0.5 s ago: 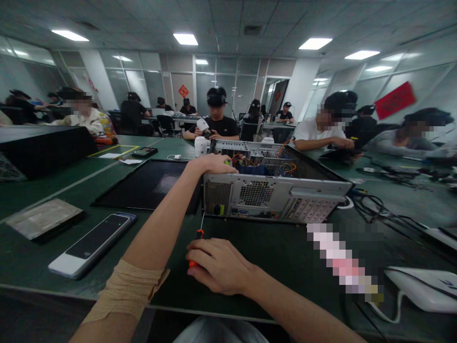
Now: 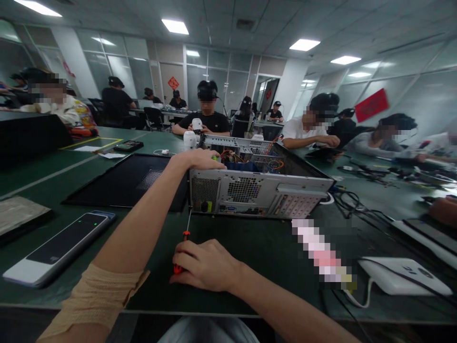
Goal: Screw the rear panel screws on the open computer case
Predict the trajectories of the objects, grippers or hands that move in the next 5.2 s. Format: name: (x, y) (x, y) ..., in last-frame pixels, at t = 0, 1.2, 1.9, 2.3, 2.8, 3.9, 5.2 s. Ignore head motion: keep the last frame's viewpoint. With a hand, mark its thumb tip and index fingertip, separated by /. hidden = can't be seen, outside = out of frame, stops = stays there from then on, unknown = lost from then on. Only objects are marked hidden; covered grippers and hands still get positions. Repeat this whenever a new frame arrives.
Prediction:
right hand: (168, 286)/(175, 260) (169, 280)/(173, 261) (173, 273)/(165, 264) (185, 268)/(179, 263) (184, 270)/(176, 262) (174, 273)/(171, 260) (169, 281)/(174, 257)

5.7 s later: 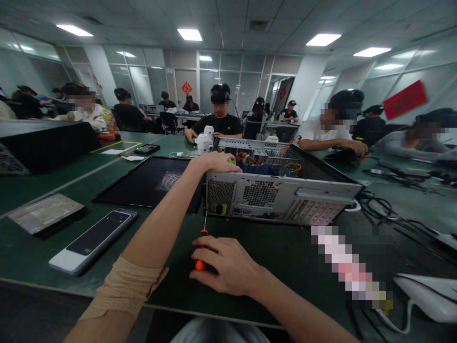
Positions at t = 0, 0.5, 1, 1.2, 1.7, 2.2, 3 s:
right hand: (191, 281)/(194, 258) (188, 282)/(190, 257) (187, 276)/(184, 260) (188, 276)/(184, 258) (191, 276)/(188, 267) (183, 282)/(189, 263) (188, 274)/(184, 262)

